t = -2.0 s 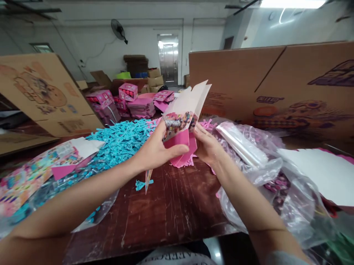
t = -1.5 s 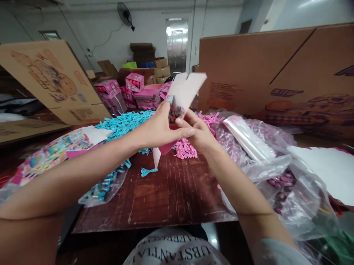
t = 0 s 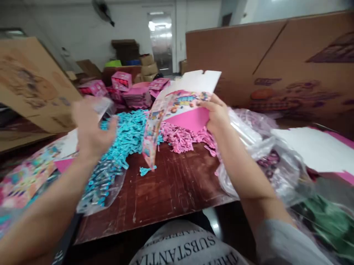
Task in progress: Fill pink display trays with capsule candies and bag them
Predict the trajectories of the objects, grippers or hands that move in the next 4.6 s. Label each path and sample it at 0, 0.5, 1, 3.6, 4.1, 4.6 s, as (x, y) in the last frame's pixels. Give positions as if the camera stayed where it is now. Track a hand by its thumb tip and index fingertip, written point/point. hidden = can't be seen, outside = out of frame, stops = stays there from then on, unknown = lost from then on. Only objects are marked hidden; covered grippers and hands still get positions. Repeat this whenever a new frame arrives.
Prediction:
printed cardboard display box: (180, 110) (192, 113) (193, 143) (194, 182) (187, 180) hidden
left hand: (115, 108)/(109, 94) (213, 130)/(211, 126) (223, 139)/(216, 137) (161, 182)/(162, 169) (160, 161)/(166, 162) unknown
right hand: (204, 105)/(207, 95) (203, 106)/(203, 103) (223, 141)/(226, 138) (194, 174)/(207, 179) (184, 174)/(193, 178) unknown

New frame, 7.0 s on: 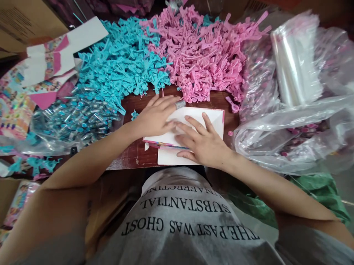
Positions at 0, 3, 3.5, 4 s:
printed cardboard display box: (185, 132) (178, 114) (182, 138) (182, 138)
right hand: (179, 153)/(177, 137) (182, 177)/(170, 178) (225, 127)/(223, 116) (220, 130)/(224, 117)

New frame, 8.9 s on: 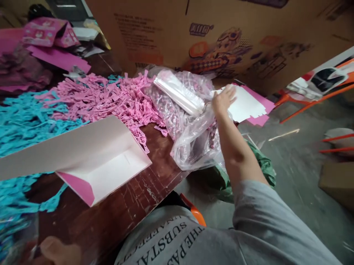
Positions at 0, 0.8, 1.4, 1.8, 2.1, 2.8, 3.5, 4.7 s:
pink and white cardboard insert: (241, 103) (218, 120) (184, 143) (142, 184) (120, 207) (97, 219) (113, 206) (115, 216)

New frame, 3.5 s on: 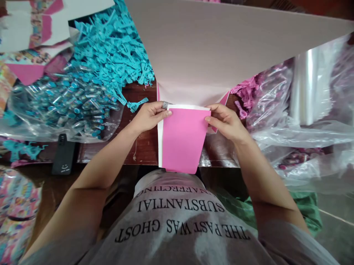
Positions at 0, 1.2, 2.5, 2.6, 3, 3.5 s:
pink and white cardboard insert: (184, 139) (191, 149) (197, 149) (197, 150) (198, 152) (175, 119)
left hand: (174, 114)/(171, 113) (200, 121)/(199, 134) (201, 133)/(201, 141) (201, 134)/(201, 141) (206, 133)/(203, 139) (137, 132)/(134, 128)
right hand: (204, 119)/(204, 112) (196, 127)/(199, 126) (197, 124)/(196, 124) (200, 126)/(196, 125) (201, 132)/(194, 131) (213, 142)/(212, 122)

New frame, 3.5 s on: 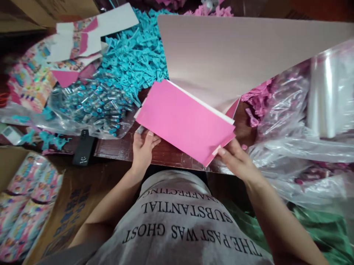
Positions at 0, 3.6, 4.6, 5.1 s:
printed cardboard display box: (213, 70) (213, 70) (213, 70) (214, 78)
pink and white cardboard insert: (185, 121) (109, 120) (204, 120) (208, 118)
left hand: (150, 131)/(146, 128) (63, 148)/(70, 140) unknown
right hand: (221, 145)/(221, 126) (130, 126)/(124, 72) (230, 128)/(235, 119) (226, 123)/(228, 114)

